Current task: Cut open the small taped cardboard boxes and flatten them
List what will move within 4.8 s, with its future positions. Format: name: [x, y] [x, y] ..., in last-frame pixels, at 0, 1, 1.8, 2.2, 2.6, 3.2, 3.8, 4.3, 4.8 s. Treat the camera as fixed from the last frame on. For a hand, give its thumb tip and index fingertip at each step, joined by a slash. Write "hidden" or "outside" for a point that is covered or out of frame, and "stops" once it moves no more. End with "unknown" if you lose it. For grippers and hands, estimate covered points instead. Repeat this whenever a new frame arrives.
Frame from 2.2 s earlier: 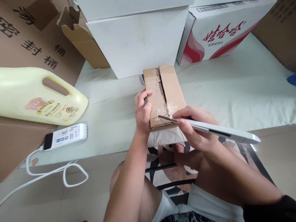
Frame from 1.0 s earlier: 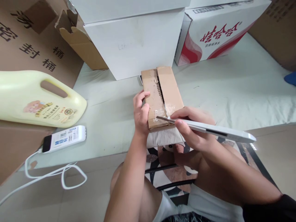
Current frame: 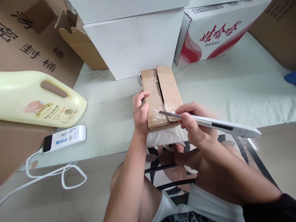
small brown cardboard box: [162, 97] [164, 97] [163, 97] [164, 97] [164, 98] [164, 97] [165, 97] [166, 97] [156, 97]
white utility knife: [213, 124] [227, 109] [211, 141] [230, 152] [236, 122] [216, 122] [225, 122] [227, 111] [198, 114]
left hand: [145, 104]/[148, 95] [146, 104]/[149, 95] [146, 104]/[149, 95] [146, 104]/[149, 95] [146, 103]/[150, 94] [147, 104]/[149, 94] [149, 104]/[151, 94] [148, 104]/[151, 94] [137, 102]/[138, 94]
right hand: [179, 113]/[175, 117] [197, 101]/[193, 100] [183, 119]/[185, 125] [188, 126]/[192, 132] [192, 112]/[192, 115] [179, 117]/[176, 118] [186, 115]/[185, 117] [191, 100]/[192, 100] [182, 102]/[181, 105]

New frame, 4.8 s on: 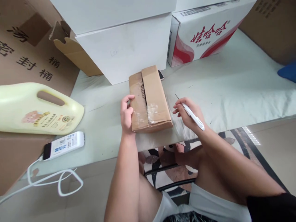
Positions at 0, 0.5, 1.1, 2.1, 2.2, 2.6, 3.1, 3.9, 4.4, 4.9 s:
small brown cardboard box: [149, 100] [148, 98] [155, 95] [158, 90] [158, 89] [160, 89] [160, 88] [160, 87] [158, 88] [156, 89]
white utility knife: [191, 115] [183, 116] [195, 114] [195, 108] [193, 108] [191, 108] [191, 108] [190, 108] [188, 110] [189, 111]
left hand: [131, 106]/[132, 98] [130, 106]/[130, 98] [134, 107]/[135, 102] [138, 106]/[141, 102] [139, 106]/[140, 100] [141, 107]/[141, 96] [139, 107]/[139, 97] [137, 104]/[136, 99] [135, 107]/[136, 104] [134, 110]/[134, 108]
right hand: [175, 104]/[175, 107] [170, 109]/[172, 107] [179, 111]/[184, 102] [178, 103]/[187, 96] [176, 104]/[187, 97] [175, 104]/[187, 95] [173, 105]/[186, 97] [174, 105]/[184, 96] [172, 107]/[182, 100] [174, 105]/[182, 100]

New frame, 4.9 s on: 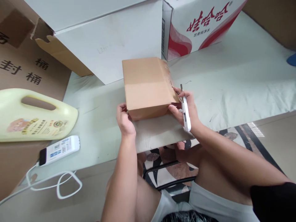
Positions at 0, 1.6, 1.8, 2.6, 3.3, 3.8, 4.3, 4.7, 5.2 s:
small brown cardboard box: [148, 88] [149, 89] [150, 89] [150, 85] [150, 85] [149, 85] [145, 94] stops
left hand: [126, 111]/[127, 110] [129, 107]/[131, 108] [129, 107]/[132, 108] [133, 106]/[136, 108] [134, 105]/[134, 107] [140, 109]/[135, 105] [123, 108]/[125, 107] [130, 112]/[121, 102] [119, 108]/[121, 102]
right hand: [168, 105]/[178, 99] [169, 103]/[171, 105] [170, 103]/[172, 103] [172, 100]/[178, 99] [170, 103]/[173, 103] [167, 106]/[171, 105] [174, 102]/[172, 107] [171, 102]/[171, 106] [171, 101]/[171, 106]

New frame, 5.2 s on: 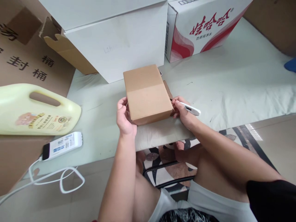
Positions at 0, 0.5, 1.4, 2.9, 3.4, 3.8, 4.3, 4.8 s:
small brown cardboard box: [148, 94] [156, 96] [144, 90] [129, 90] [132, 94] [136, 93] [162, 75] [168, 84]
white utility knife: [188, 108] [197, 104] [183, 116] [191, 111] [186, 122] [187, 122] [187, 111] [216, 106]
left hand: [123, 105]/[125, 100] [132, 106]/[134, 106] [136, 107]/[125, 93] [118, 103]/[129, 98] [129, 98]/[142, 98] unknown
right hand: [173, 101]/[173, 105] [185, 95]/[181, 99] [168, 115]/[172, 105] [178, 107]/[176, 101] [170, 127]/[170, 110] [171, 123]/[171, 108] [174, 105]/[169, 102] [202, 93]/[212, 92]

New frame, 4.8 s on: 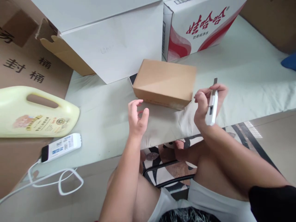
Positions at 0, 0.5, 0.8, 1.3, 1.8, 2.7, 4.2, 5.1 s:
small brown cardboard box: [165, 84] [160, 87] [155, 89] [154, 91] [153, 96] [146, 96] [153, 97] [137, 98]
white utility knife: [212, 105] [203, 100] [207, 105] [197, 108] [200, 107] [217, 123] [206, 116] [199, 102]
left hand: [147, 108]/[143, 102] [139, 100]/[129, 92] [129, 99]/[129, 97] [126, 101]/[126, 99] [131, 109]/[113, 91] [121, 104]/[112, 96] [128, 106]/[121, 96] [105, 107]/[104, 100]
right hand: [199, 92]/[208, 91] [188, 93]/[195, 89] [189, 100]/[191, 89] [180, 103]/[186, 91] [181, 103]/[188, 94] [186, 109]/[186, 109] [178, 106]/[181, 106] [186, 96]/[188, 92]

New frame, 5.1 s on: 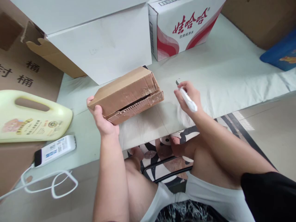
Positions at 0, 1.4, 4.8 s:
small brown cardboard box: [127, 96] [159, 63] [142, 106]
left hand: [96, 107]/[95, 100] [130, 101]/[132, 99] [105, 103]/[110, 100]

